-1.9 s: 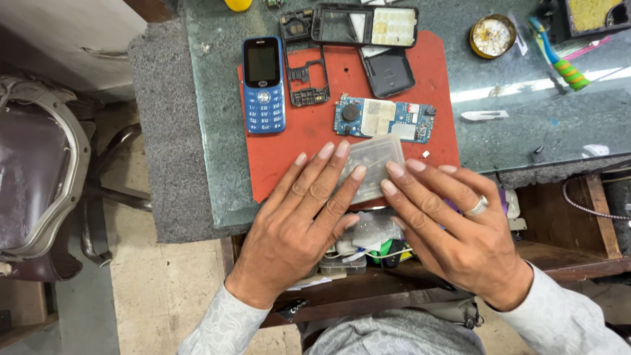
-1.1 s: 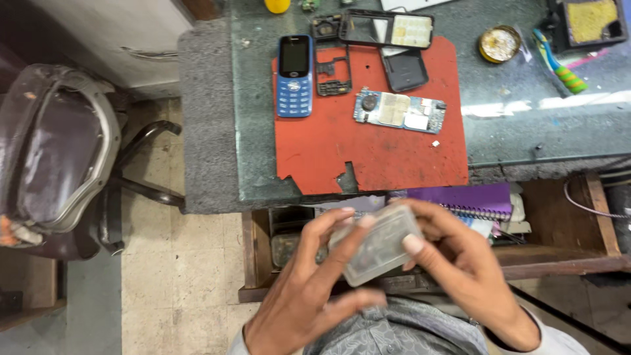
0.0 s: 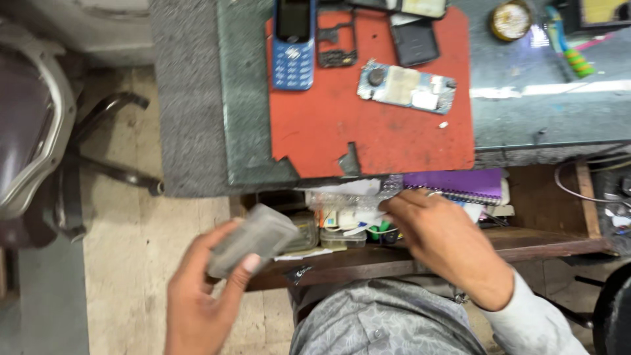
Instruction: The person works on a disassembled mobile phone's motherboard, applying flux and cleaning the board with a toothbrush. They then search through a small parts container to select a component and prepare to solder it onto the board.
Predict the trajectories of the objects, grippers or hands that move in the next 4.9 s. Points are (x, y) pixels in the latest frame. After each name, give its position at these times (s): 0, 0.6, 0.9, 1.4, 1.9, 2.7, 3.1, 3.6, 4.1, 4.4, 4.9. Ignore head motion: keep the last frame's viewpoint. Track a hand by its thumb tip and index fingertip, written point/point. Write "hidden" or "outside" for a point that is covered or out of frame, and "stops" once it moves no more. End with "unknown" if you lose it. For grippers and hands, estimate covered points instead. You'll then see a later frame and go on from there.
clear plastic parts box: (252, 243) (303, 237) (296, 237) (293, 237) stops
blue phone motherboard: (406, 88) (406, 88) (406, 88) (406, 88) (417, 85) (411, 101) (410, 101) (407, 86) stops
left hand: (254, 256)/(236, 222) (291, 236)/(295, 224) (284, 230)/(286, 231) (363, 223)/(378, 194) (474, 100)/(491, 49) (452, 120)/(475, 76) (448, 129)/(466, 86) (432, 124)/(457, 93) outside outside outside
right hand: (392, 220)/(388, 211) (395, 205)/(418, 225) (408, 201)/(410, 206) (492, 151)/(492, 135) (489, 114)/(496, 96) (485, 122)/(493, 112) outside outside outside outside outside

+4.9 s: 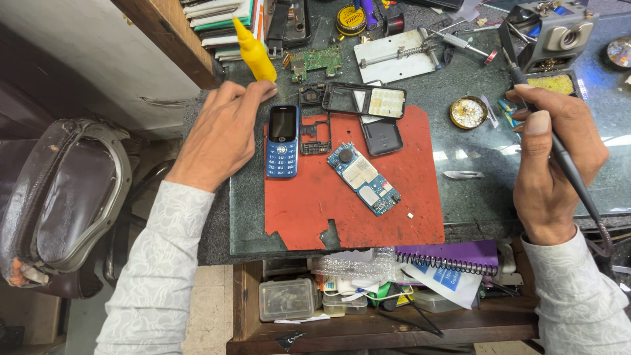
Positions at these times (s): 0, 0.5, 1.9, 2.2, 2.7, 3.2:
left hand: (246, 119)/(269, 86) (265, 112)/(282, 80) (273, 95)/(259, 54) (278, 97)/(266, 62) (259, 111)/(276, 84) (276, 100)/(280, 86)

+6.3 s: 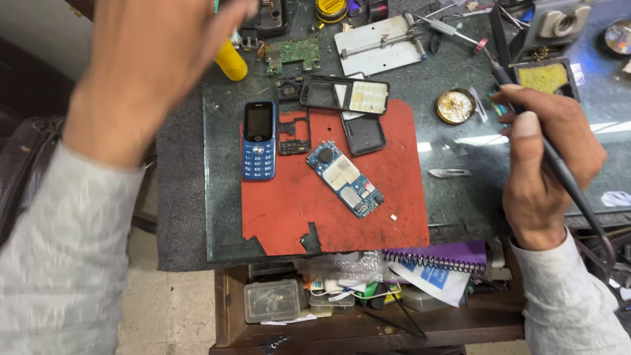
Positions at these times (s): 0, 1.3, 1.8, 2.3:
black soldering iron: (538, 138) (528, 150) stops
left hand: (240, 41)/(224, 28) (221, 89)/(209, 85) (166, 81)/(162, 78) (207, 76)/(205, 75)
right hand: (526, 112)/(511, 98) (512, 127)/(499, 115) (513, 130)/(499, 115) (508, 126)/(497, 115)

